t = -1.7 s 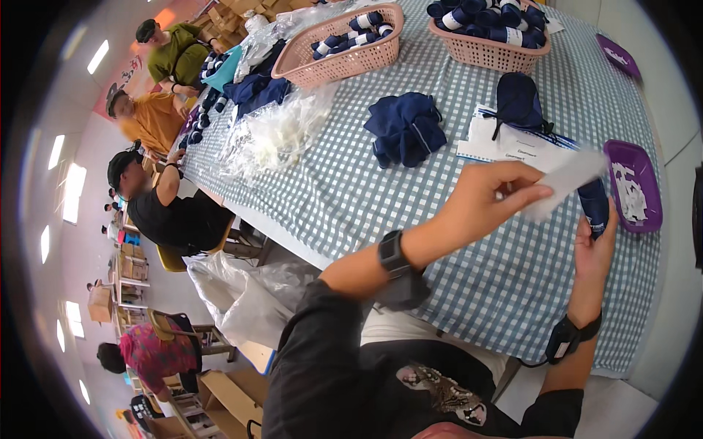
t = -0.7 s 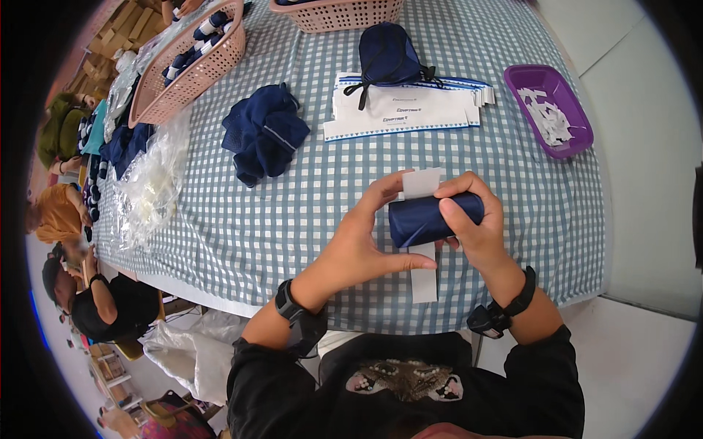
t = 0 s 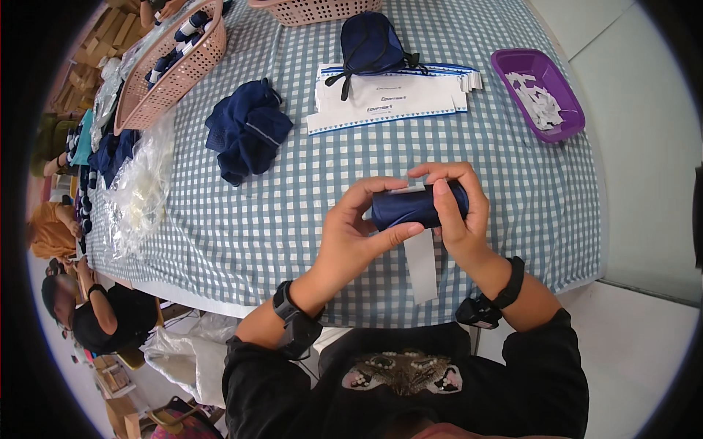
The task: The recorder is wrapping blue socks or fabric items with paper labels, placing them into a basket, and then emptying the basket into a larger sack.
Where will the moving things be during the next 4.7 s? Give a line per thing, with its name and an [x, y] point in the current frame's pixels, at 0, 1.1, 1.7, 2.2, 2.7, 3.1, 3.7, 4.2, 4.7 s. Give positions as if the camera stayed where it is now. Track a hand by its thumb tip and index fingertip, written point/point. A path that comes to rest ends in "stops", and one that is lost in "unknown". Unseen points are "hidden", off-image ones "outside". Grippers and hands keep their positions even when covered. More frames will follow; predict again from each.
rolled navy fabric bundle: [417, 207] [411, 208] [427, 190] [422, 222] [404, 217] [397, 213] [410, 203] stops
white paper label strip: [420, 252] [419, 242] [427, 231] [381, 250] [393, 203] [401, 215] [406, 200] [411, 202] [414, 198]
left hand: [415, 231]/[403, 184] [418, 252]/[417, 233] [420, 265]/[433, 260] [411, 241]/[399, 233] [417, 230]/[398, 189] [400, 226]/[385, 187] [422, 240]/[395, 174] [420, 227]/[404, 181] [405, 220]/[405, 183]
right hand: [437, 186]/[428, 178] [421, 199]/[409, 192] [431, 175]/[429, 177] [414, 199]/[405, 218] [417, 205]/[418, 191] [445, 262]/[400, 195] [406, 219]/[413, 197] [411, 207]/[418, 189] [411, 217]/[413, 186]

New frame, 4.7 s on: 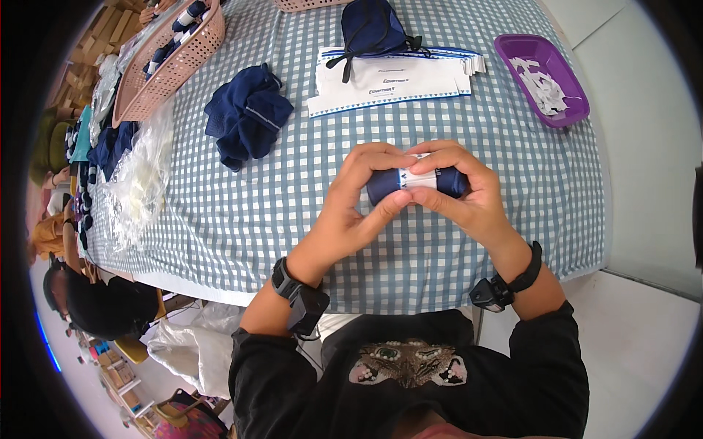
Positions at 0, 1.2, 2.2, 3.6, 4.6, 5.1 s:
rolled navy fabric bundle: [416, 183] [416, 168] [418, 152] [403, 170] [218, 237] [178, 346]
white paper label strip: [417, 179] [413, 170] [411, 150] [403, 170] [214, 246] [176, 344]
left hand: [409, 202]/[409, 164] [395, 201]/[391, 184] [390, 196]/[384, 185] [390, 208]/[372, 148] [236, 251]/[198, 238] [185, 344]/[179, 349]
right hand: [414, 199]/[417, 167] [418, 192]/[415, 164] [413, 171]/[416, 145] [405, 187]/[403, 160] [422, 168]/[405, 192] [424, 145]/[422, 163]

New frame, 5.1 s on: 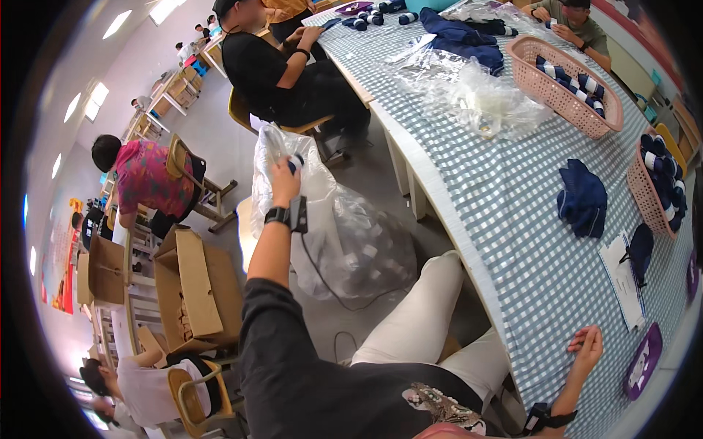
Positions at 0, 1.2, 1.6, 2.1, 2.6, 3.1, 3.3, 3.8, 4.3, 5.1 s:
large white sack: [288, 187] [309, 204] [316, 202] [303, 204] [315, 202] [320, 195] [324, 201] [346, 216] [355, 206] [357, 218]
left hand: [300, 174]/[289, 166] [265, 197]/[249, 198] [274, 186]/[296, 197] [270, 173]/[276, 174] [271, 155]/[277, 157] [278, 146]/[281, 145] [296, 185]/[294, 181] [256, 240]/[265, 232] [258, 225]/[271, 222] [286, 229]/[289, 222]
right hand: [596, 326]/[582, 332] [333, 183]/[328, 184] [344, 189]/[340, 188] [332, 177]/[335, 182] [334, 164]/[335, 165] [355, 157]/[356, 152] [356, 186]/[363, 184] [460, 217]/[452, 230] [450, 200]/[447, 200] [423, 209]/[425, 201]

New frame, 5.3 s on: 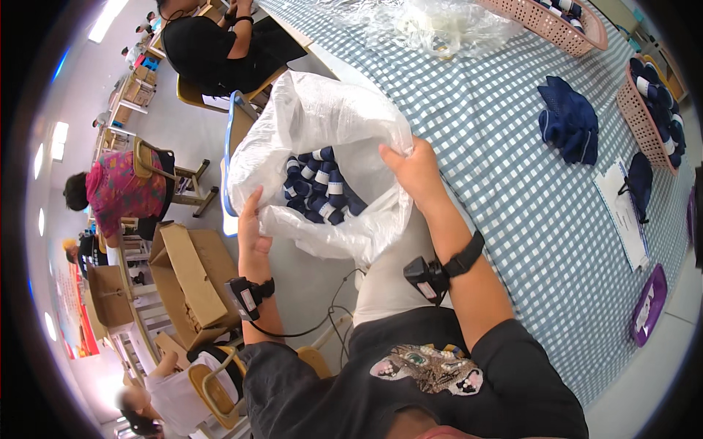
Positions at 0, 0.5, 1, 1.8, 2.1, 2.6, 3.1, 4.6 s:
large white sack: [321, 167] [299, 187] [292, 208] [255, 132] [287, 163] [267, 189] [262, 201] [257, 169]
pink plastic basket: [648, 114] [648, 114] [648, 114] [648, 114] [648, 114] [648, 114] [653, 110] [358, 138]
heap of labeled navy rolls: [657, 108] [657, 108] [657, 108] [657, 108] [657, 108] [657, 108] [651, 111] [377, 147]
left hand: [260, 190]/[265, 184] [279, 220]/[284, 224] [253, 243]/[262, 240] [190, 198]/[207, 202] [238, 212]/[236, 209] [215, 212]/[219, 217] [215, 210]/[193, 215] [240, 204]/[248, 200]
right hand: [380, 150]/[383, 143] [332, 208]/[331, 200] [336, 188]/[344, 190] [355, 59]/[375, 62] [351, 128]/[376, 120] [653, 166]/[638, 169] [628, 140]/[625, 139] [534, 240]/[514, 209]

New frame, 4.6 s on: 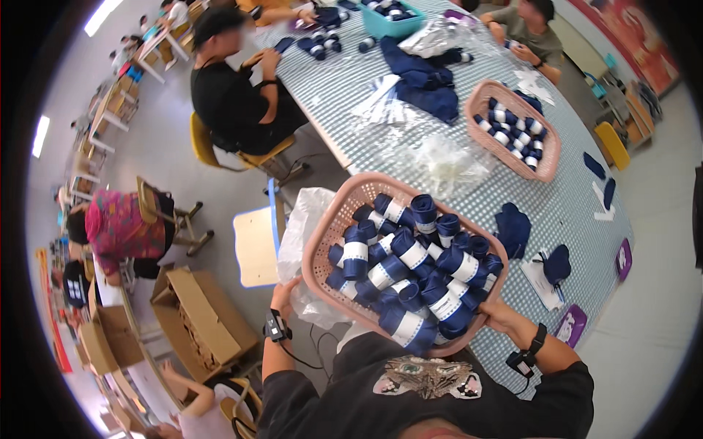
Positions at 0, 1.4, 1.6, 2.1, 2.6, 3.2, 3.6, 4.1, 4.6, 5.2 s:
large white sack: [304, 252] [321, 237] [319, 243] [346, 259] [331, 255] [331, 259] [332, 252] [331, 258] [343, 256] [343, 256]
pink plastic basket: [404, 267] [383, 269] [384, 266] [370, 250] [336, 256] [342, 244] [460, 202] [614, 179] [599, 210] [586, 217]
heap of labeled navy rolls: [411, 269] [387, 268] [388, 266] [356, 268] [336, 265] stops
left hand: [296, 280]/[295, 273] [312, 292]/[299, 284] [313, 296]/[306, 291] [306, 286]/[315, 279] [291, 280]/[300, 272] [281, 275]/[292, 268] [278, 273]/[281, 268] [272, 275]/[258, 277] [292, 265]/[281, 259] [417, 231]/[415, 232]
right hand: [477, 309]/[469, 293] [447, 286]/[445, 282] [442, 281]/[440, 278] [374, 254]/[357, 229] [363, 271]/[337, 275] [399, 256]/[369, 246] [546, 250]/[551, 218] [603, 269]/[599, 262] [577, 239]/[581, 240] [549, 333]/[554, 328]

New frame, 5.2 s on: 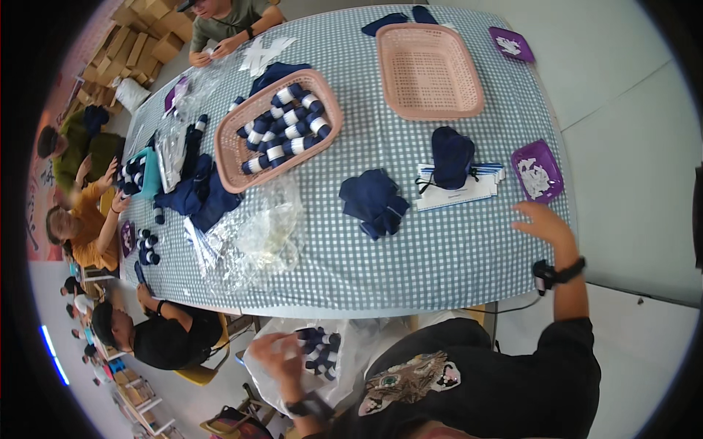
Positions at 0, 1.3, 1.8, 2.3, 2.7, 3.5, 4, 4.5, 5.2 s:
navy sock: [377, 201] [377, 201] [377, 201] [377, 201] [374, 205] [427, 240] [438, 275] [432, 263] [439, 266]
left hand: [289, 341]/[288, 345] [350, 355]/[364, 345] [425, 273]/[427, 271] [373, 226]/[359, 217] [377, 229]/[360, 223] [411, 251]/[395, 217] [408, 288]/[393, 296] [414, 239]/[406, 214] [460, 292]/[449, 267]
right hand: [516, 226]/[518, 211] [454, 198]/[458, 186] [478, 163]/[477, 156] [458, 190]/[456, 185] [392, 204]/[397, 191] [439, 223]/[423, 230] [469, 243]/[454, 247] [462, 281]/[446, 292] [430, 254]/[419, 241]

